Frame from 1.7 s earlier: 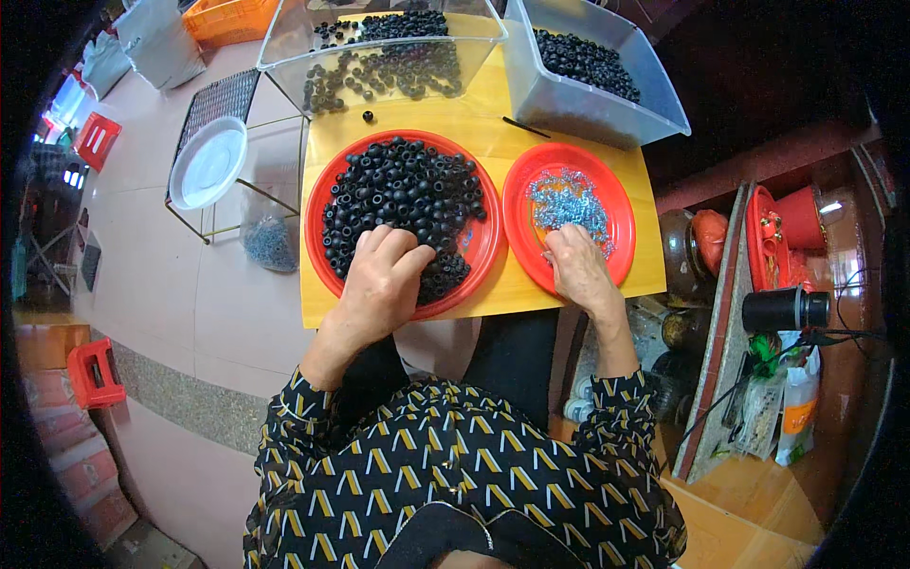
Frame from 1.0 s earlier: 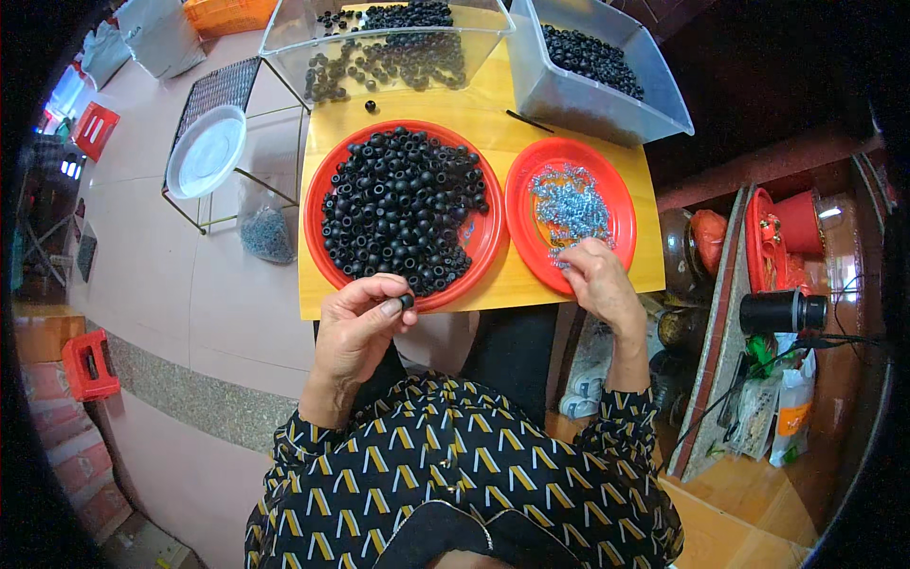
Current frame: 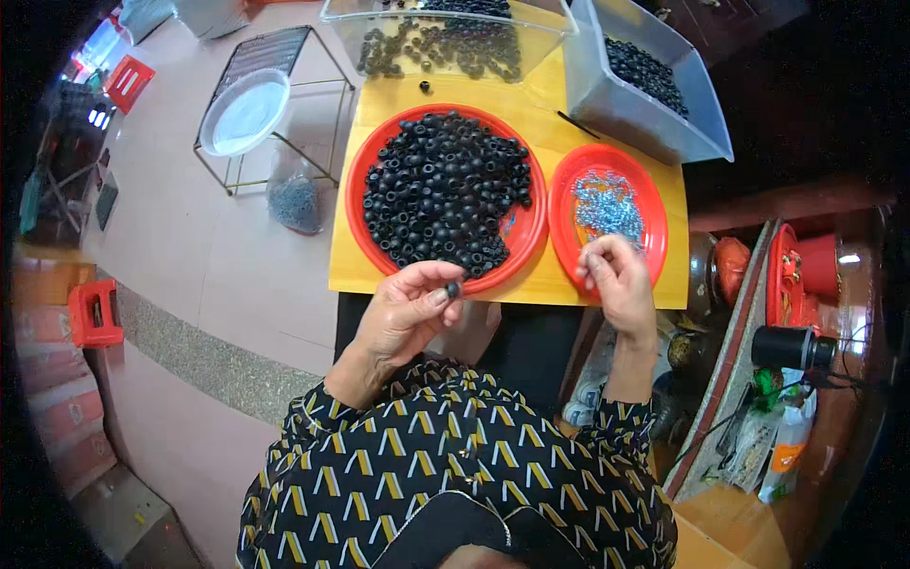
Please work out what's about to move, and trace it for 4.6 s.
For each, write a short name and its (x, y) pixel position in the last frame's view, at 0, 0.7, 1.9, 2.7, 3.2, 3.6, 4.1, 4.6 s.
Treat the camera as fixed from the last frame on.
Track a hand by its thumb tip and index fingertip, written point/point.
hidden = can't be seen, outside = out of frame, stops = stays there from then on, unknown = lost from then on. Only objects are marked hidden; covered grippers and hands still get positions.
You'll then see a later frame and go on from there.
black plastic bead: (452, 290) (457, 309) (442, 302) (449, 296) (453, 307) (452, 308) (461, 325) (460, 304)
small black plastic plunger: hidden hidden hidden (476, 292) (463, 309) hidden hidden hidden
left hand: (445, 296)/(457, 273) (450, 317)/(457, 295) (436, 307)/(441, 290) (444, 304)/(451, 283) (450, 316)/(458, 297) (454, 318)/(457, 302) (464, 333)/(466, 317) (460, 314)/(460, 293)
right hand: (591, 256)/(589, 258) (468, 325)/(470, 318) (508, 238)/(513, 238) (484, 284)/(477, 282) (471, 303)/(469, 300) (470, 301)/(464, 304) (473, 319)/(465, 330) (476, 303)/(471, 297)

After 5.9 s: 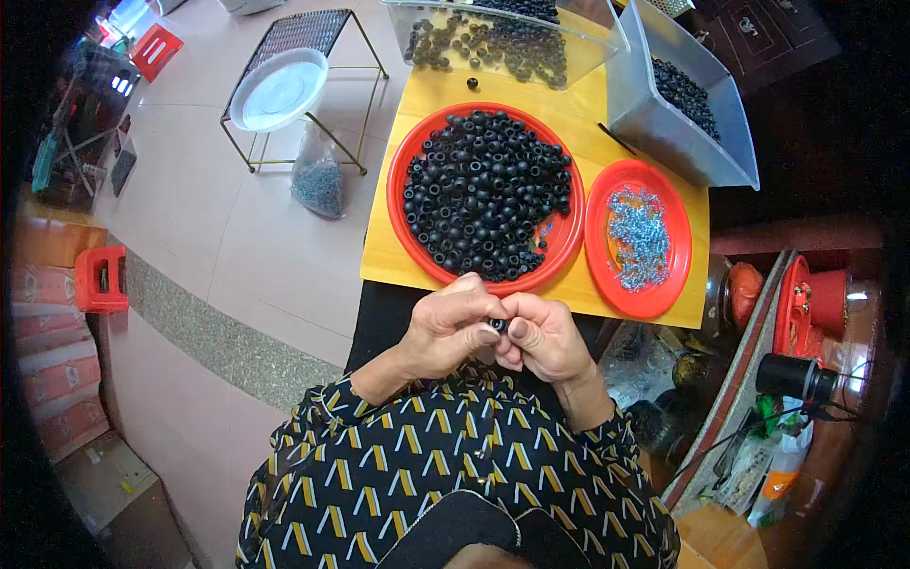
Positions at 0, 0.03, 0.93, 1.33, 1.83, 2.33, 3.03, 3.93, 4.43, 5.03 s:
black plastic bead: (498, 324) (498, 326) (724, 129) hidden hidden hidden hidden hidden hidden hidden
black plastic bead: hidden hidden hidden hidden hidden (485, 270) (479, 302) (478, 307) (466, 303) (471, 298)
left hand: (502, 333)/(503, 314) (503, 335)/(504, 316) (475, 309)/(475, 284) (488, 278)/(502, 268) (497, 270)/(501, 264) (486, 278)/(491, 259) (472, 307)/(477, 288) (482, 317)/(482, 300) (465, 310)/(465, 292) (470, 309)/(469, 290)
right hand: (515, 320)/(494, 325) (516, 321)/(496, 325) (727, 131)/(704, 138) (641, 198)/(630, 195) (651, 260)/(650, 254) (607, 269)/(607, 260) (540, 304)/(539, 292) (497, 339)/(491, 309) (553, 244)/(550, 236) (561, 238)/(559, 231)

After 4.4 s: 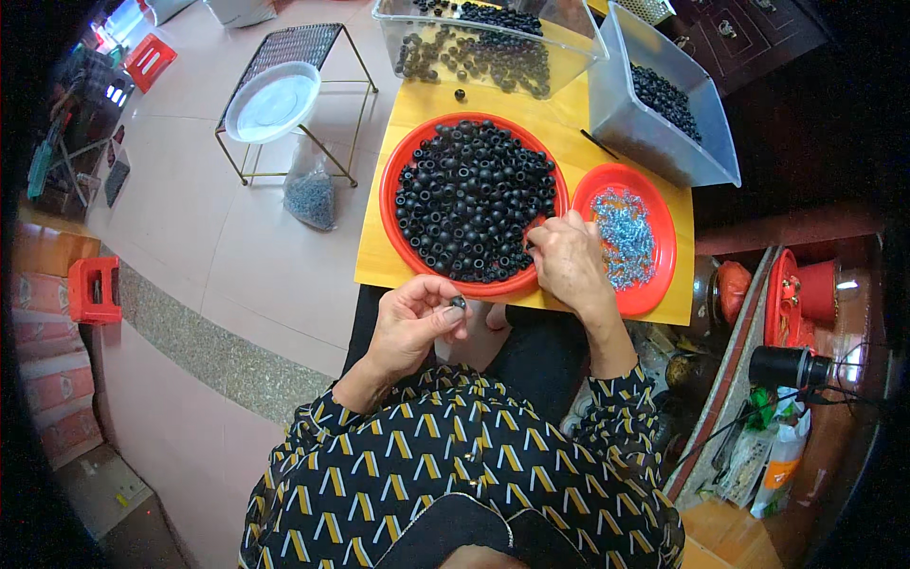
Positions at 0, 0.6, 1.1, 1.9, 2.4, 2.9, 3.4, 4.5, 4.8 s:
black plastic bead: (458, 303) (462, 298) (460, 295) (473, 293) (475, 296) (472, 298) (477, 305) (491, 335) (484, 312)
small black plastic plunger: hidden hidden hidden (534, 267) (503, 291) (487, 298) (487, 307) (492, 312) (494, 314)
left hand: (457, 310)/(457, 293) (462, 308)/(460, 291) (460, 304)/(458, 286) (470, 302)/(474, 282) (473, 305)/(476, 283) (470, 306)/(473, 285) (475, 314)/(479, 296) (494, 342)/(499, 331) (484, 321)/(489, 305)
right hand: (540, 246)/(537, 239) (548, 240)/(545, 234) (543, 247)/(541, 242) (536, 266)/(527, 263) (517, 285)/(506, 278) (499, 299)/(494, 287) (494, 309)/(490, 298) (505, 339)/(490, 321) (499, 321)/(496, 308)

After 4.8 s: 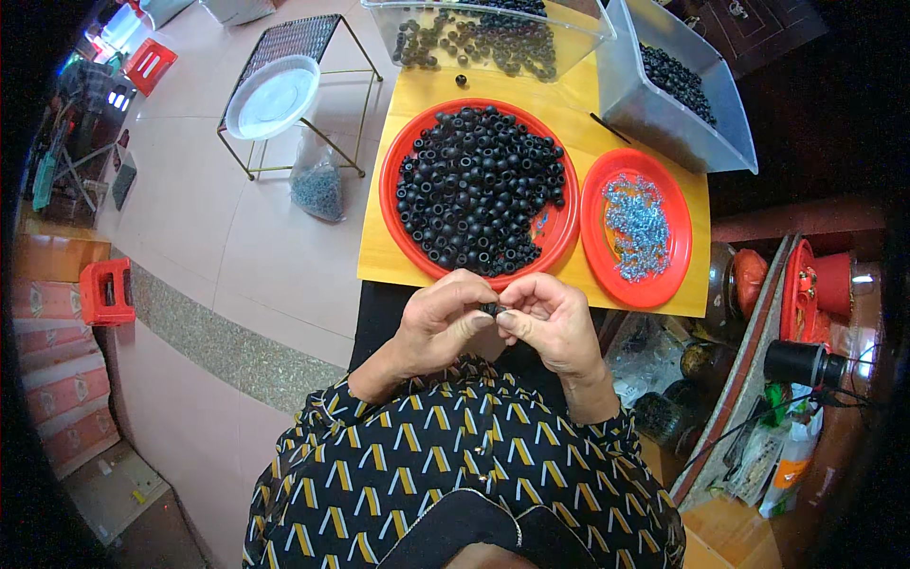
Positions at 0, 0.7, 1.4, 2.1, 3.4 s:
left hand: (489, 318)/(494, 301) (476, 307)/(480, 286) (490, 326)/(492, 309) (494, 325)/(497, 312) (490, 322)/(499, 296)

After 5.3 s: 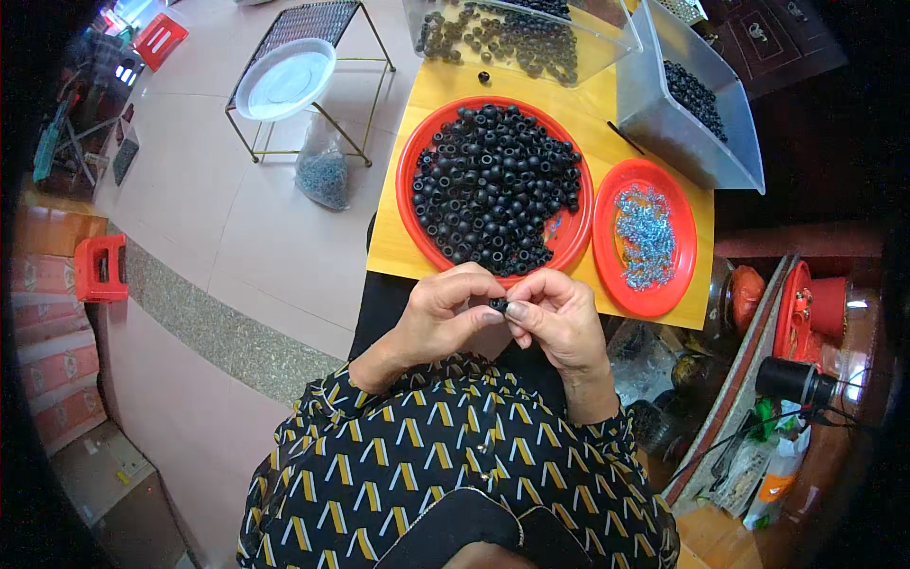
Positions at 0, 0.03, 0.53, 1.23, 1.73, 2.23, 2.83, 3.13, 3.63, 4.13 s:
black plastic bead: (496, 304) (496, 304) (501, 332) (739, 120) hidden hidden hidden hidden hidden hidden
black plastic bead: hidden hidden hidden hidden hidden hidden (476, 278) (476, 285) (486, 277) (493, 298)
small metal spring: hidden hidden hidden hidden hidden hidden hidden hidden (622, 246) (504, 300)
left hand: (498, 315)/(499, 296) (499, 316)/(500, 298) (505, 340)/(510, 321) (476, 300)/(477, 281) (491, 264)/(493, 261) (495, 265)/(508, 253) (473, 291)/(478, 272) (472, 296)/(478, 275) (474, 278)/(488, 265) (489, 307)/(490, 284)
right hand: (514, 303)/(512, 300) (514, 304)/(511, 300) (514, 324)/(499, 328) (742, 128)/(726, 126) (622, 247)/(621, 242) (643, 262)/(645, 253) (643, 249)/(643, 243) (622, 257)/(622, 247) (623, 254)/(624, 250) (521, 308)/(520, 299)

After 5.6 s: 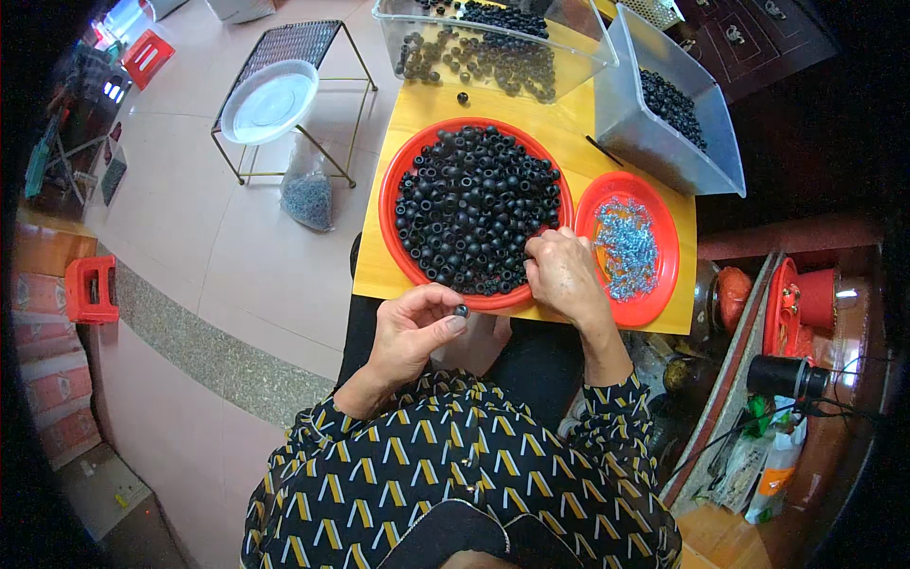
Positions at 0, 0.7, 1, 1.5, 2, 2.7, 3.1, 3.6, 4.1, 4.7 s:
black plastic bead: (461, 310) (476, 314) (475, 317) (474, 322) (477, 329) (479, 352) (487, 334) hidden hidden hidden
small black plastic plunger: hidden (523, 295) (509, 308) (488, 325) hidden hidden hidden hidden hidden hidden
left hand: (461, 323)/(461, 303) (474, 327)/(475, 308) (474, 329)/(477, 309) (475, 337)/(476, 316) (477, 342)/(478, 322) (479, 363)/(481, 343) (490, 348)/(486, 329) (493, 285)/(510, 272) (504, 275)/(508, 268) (460, 299)/(468, 283)
right hand: (535, 262)/(537, 259) (539, 288)/(521, 282) (518, 308)/(508, 294) (497, 325)/(493, 315) (495, 330)/(491, 321) (493, 348)/(478, 347) (501, 327)/(492, 326) (700, 136)/(706, 132) (602, 256)/(599, 246) (575, 279)/(576, 276)

